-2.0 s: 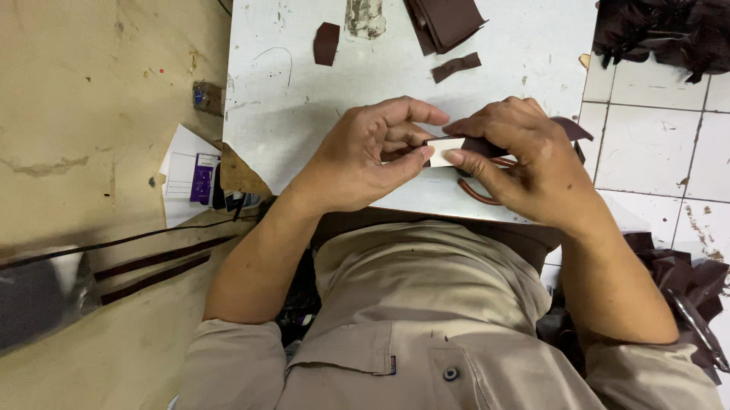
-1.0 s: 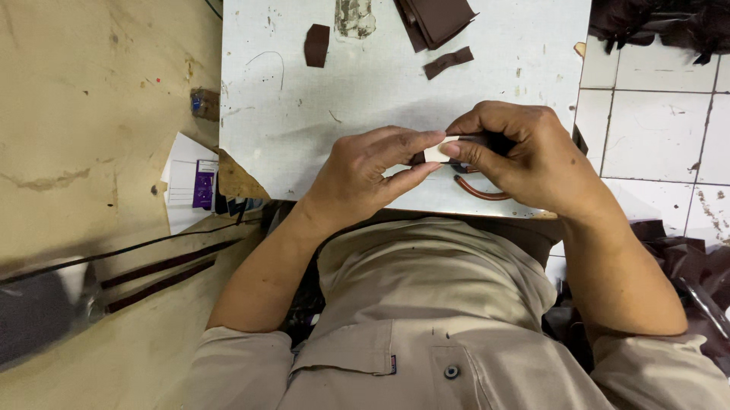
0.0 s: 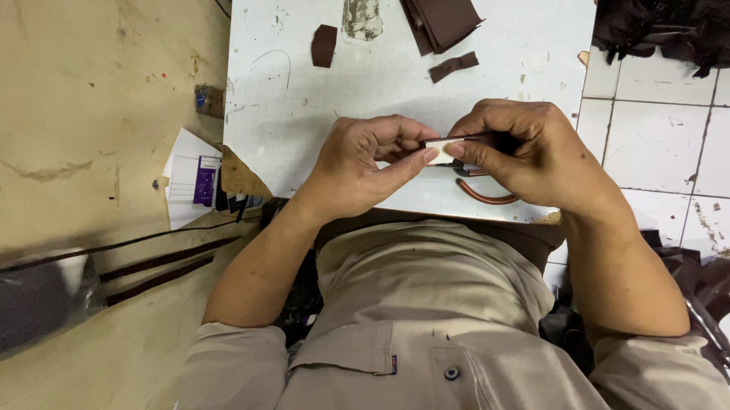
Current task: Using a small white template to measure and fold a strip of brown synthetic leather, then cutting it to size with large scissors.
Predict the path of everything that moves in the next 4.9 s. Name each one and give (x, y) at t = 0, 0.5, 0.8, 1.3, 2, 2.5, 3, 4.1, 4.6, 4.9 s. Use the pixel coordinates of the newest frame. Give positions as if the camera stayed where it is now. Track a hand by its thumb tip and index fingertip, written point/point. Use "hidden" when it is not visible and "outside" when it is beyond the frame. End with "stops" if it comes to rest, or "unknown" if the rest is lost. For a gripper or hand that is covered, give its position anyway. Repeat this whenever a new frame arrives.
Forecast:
large orange-handled scissors: (465, 171) (465, 171) (465, 171) (445, 163) (444, 223) (437, 217) (445, 221) (493, 156) (462, 158) (475, 173)
small white template: (441, 151) (439, 153) (433, 152) (381, 137) (400, 152) (403, 155) (408, 158) (436, 167) (438, 186) (412, 139)
long brown leather strip: (493, 140) (492, 138) (490, 131) (444, 94) (463, 104) (468, 104) (471, 110) (473, 72) stops
small brown leather piece: hidden hidden hidden hidden hidden hidden hidden (428, 157) (441, 196) (421, 133)
left hand: (436, 156)/(440, 144) (435, 153)/(433, 149) (439, 151)/(433, 157) (383, 134)/(382, 144) (399, 151)/(404, 147) (404, 155)/(409, 151) (407, 157)/(412, 154) (435, 170)/(435, 165) (433, 185)/(434, 187) (408, 139)/(410, 136)
right hand: (449, 152)/(446, 148) (450, 153)/(451, 149) (440, 147)/(439, 144) (465, 188)/(461, 142) (457, 243)/(438, 234) (439, 233)/(429, 220) (437, 232)/(434, 225) (442, 176)/(470, 156) (451, 192)/(454, 162) (480, 192)/(465, 186)

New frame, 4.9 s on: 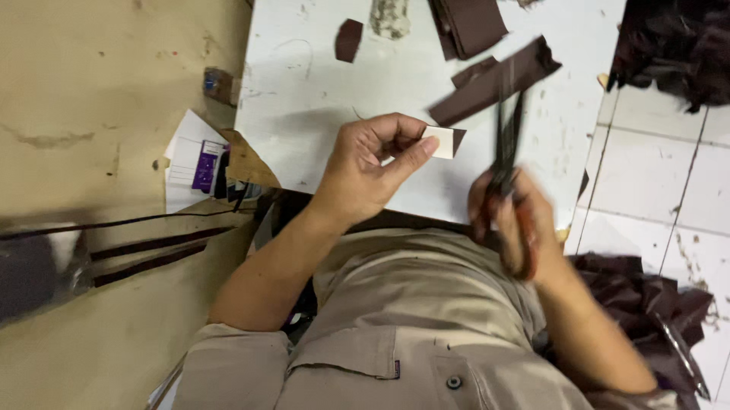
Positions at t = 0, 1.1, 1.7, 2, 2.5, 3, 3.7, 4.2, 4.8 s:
large orange-handled scissors: (504, 182) (470, 216) (493, 203) (511, 193) (484, 147) (505, 154) (454, 172) (477, 154) (461, 161)
small white template: (439, 142) (447, 146) (446, 146) (455, 174) (430, 162) (453, 157) (431, 176) stops
small tapered brown leather piece: (348, 40) (348, 40) (348, 40) (348, 40) (348, 40) (348, 40) outside stops
small brown leather piece: (448, 138) (443, 133) (443, 133) (446, 166) (419, 159) (353, 44) outside stops
tiny triangular leather offcut: hidden (467, 136) (467, 92) stops
left hand: (435, 142)/(437, 139) (444, 148)/(446, 145) (444, 150)/(443, 148) (453, 174)/(449, 167) (425, 177)/(429, 142) (367, 68)/(323, 11) outside (331, 3)/outside (326, 2)/outside
right hand: (501, 202)/(482, 195) (454, 232)/(451, 210) (467, 210)/(471, 204) (448, 191)/(481, 177) (431, 172)/(454, 150) (457, 170)/(477, 152) (434, 194)/(452, 160) (478, 179)/(476, 141) (464, 106)/(466, 84)

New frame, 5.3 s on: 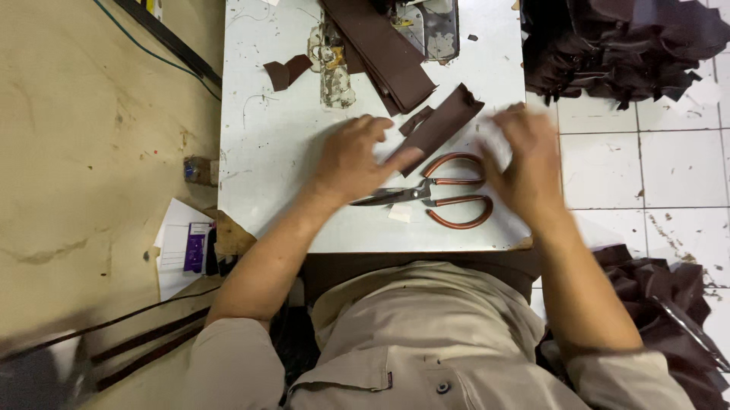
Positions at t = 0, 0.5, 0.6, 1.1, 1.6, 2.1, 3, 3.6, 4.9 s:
large orange-handled scissors: (424, 192) (446, 166) (463, 146) (467, 134) stops
small white template: (400, 213) (400, 213) (400, 213) (400, 213) (398, 209) (407, 232) (441, 330) (477, 245) (436, 204)
long brown leather strip: (439, 129) (450, 112) (453, 107) (461, 174) (412, 163) (405, 150) (424, 163) (471, 164) (483, 160)
tiny triangular leather offcut: (464, 123) (518, 106) stops
left hand: (418, 155)/(392, 130) (407, 134)/(408, 127) (398, 132)/(399, 125) (398, 211)/(393, 192) (362, 192)/(363, 181) (357, 185)/(359, 177) (373, 193)/(375, 180) (407, 197)/(407, 186) (430, 210)/(431, 194)
right hand: (482, 147)/(487, 121) (457, 180)/(459, 159) (471, 161)/(473, 138) (444, 178)/(448, 182) (395, 219)/(403, 191) (403, 227)/(417, 222) (428, 349)/(414, 331) (464, 247)/(472, 233) (442, 203)/(448, 219)

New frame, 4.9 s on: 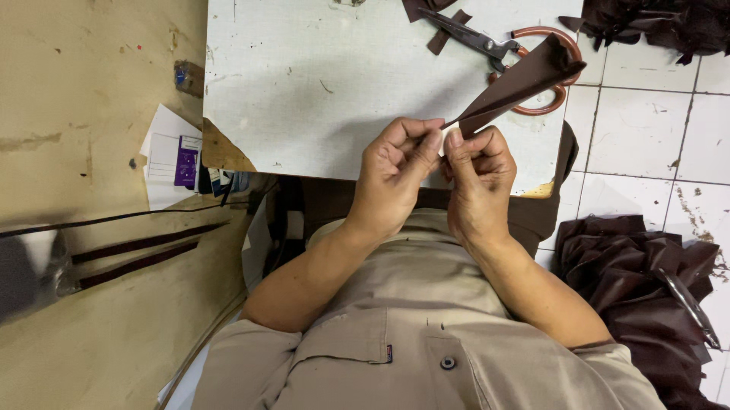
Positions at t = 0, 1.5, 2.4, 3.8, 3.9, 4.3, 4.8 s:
small white template: (448, 137) (441, 142) (435, 142) (424, 150) (424, 151) (424, 151) (430, 154)
long brown leather strip: (513, 87) (503, 89) (520, 119) (501, 105) (501, 105) (502, 101) (518, 103)
left hand: (440, 137)/(445, 119) (417, 132)/(431, 123) (435, 148)/(436, 123) (424, 151)/(429, 134) (424, 153)/(429, 136) (426, 155)/(429, 134) (429, 159)/(429, 134)
right hand: (455, 133)/(460, 153) (448, 141)/(454, 151) (454, 150)/(458, 154) (445, 142)/(446, 157) (445, 142)/(445, 158) (444, 141)/(444, 157) (445, 157)/(449, 161)

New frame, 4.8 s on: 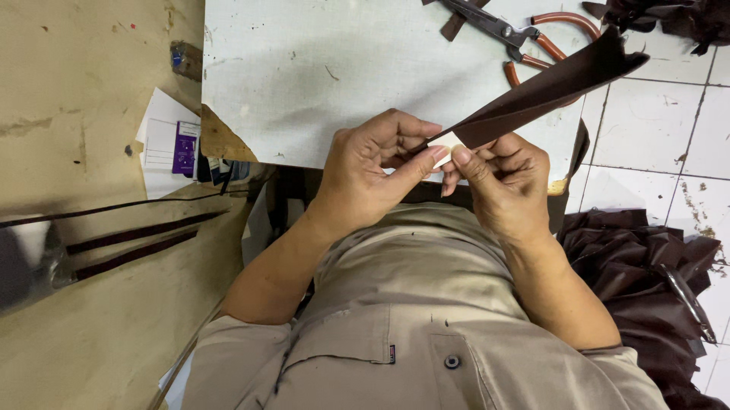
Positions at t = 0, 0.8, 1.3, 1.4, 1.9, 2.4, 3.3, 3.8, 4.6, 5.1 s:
large orange-handled scissors: (517, 39) (517, 39) (517, 39) (517, 39) (517, 39) (517, 39) (479, 210) (473, 205) (470, 209) (524, 174)
small white template: (445, 148) (450, 153) (447, 153) (448, 152) (449, 151) (422, 131) (433, 139) (428, 146) (427, 150) (443, 156)
long brown leather strip: (540, 93) (541, 86) (542, 92) (536, 89) (537, 86) (484, 70) (506, 106) (504, 110) (480, 112) (502, 81)
left hand: (442, 153)/(443, 125) (441, 154)/(447, 136) (453, 155)/(456, 139) (450, 154)/(453, 138) (451, 162)/(452, 137) (422, 123)/(418, 135) (432, 135)/(436, 135) (430, 143)/(432, 143) (428, 147)/(431, 146) (442, 152)/(443, 146)
right hand: (457, 150)/(461, 154) (474, 139)/(470, 154) (455, 147)/(459, 155) (461, 145)/(462, 155) (462, 146)/(465, 158) (523, 87)/(547, 67) (478, 234)/(471, 219) (466, 225)/(466, 215) (455, 216)/(462, 219) (464, 198)/(489, 172)

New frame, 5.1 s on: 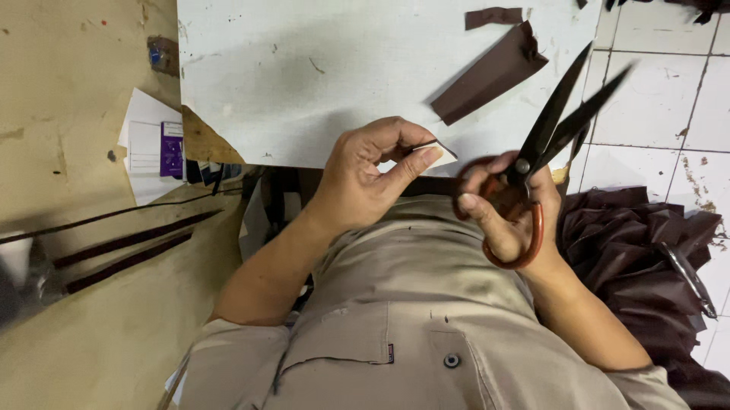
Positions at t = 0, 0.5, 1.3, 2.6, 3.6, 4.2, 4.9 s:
large orange-handled scissors: (522, 169) (520, 144) (483, 164) (460, 179) (480, 176) (562, 116) (472, 138)
small white template: (437, 155) (447, 160) (425, 95) (447, 96) (464, 92) (459, 117) outside
small brown leather piece: (443, 147) (447, 151) (424, 79) (446, 82) (463, 77) (455, 107) outside
left hand: (435, 151)/(436, 144) (447, 167)/(443, 153) (412, 96)/(409, 98) (437, 106)/(425, 108) (453, 103)/(443, 107) (457, 119)/(443, 117) outside
right hand: (461, 195)/(486, 166) (456, 167)/(488, 143) (473, 182)/(450, 166) (439, 200)/(440, 173) (454, 185)/(450, 174) (471, 133)/(525, 98) (434, 149)/(457, 131)

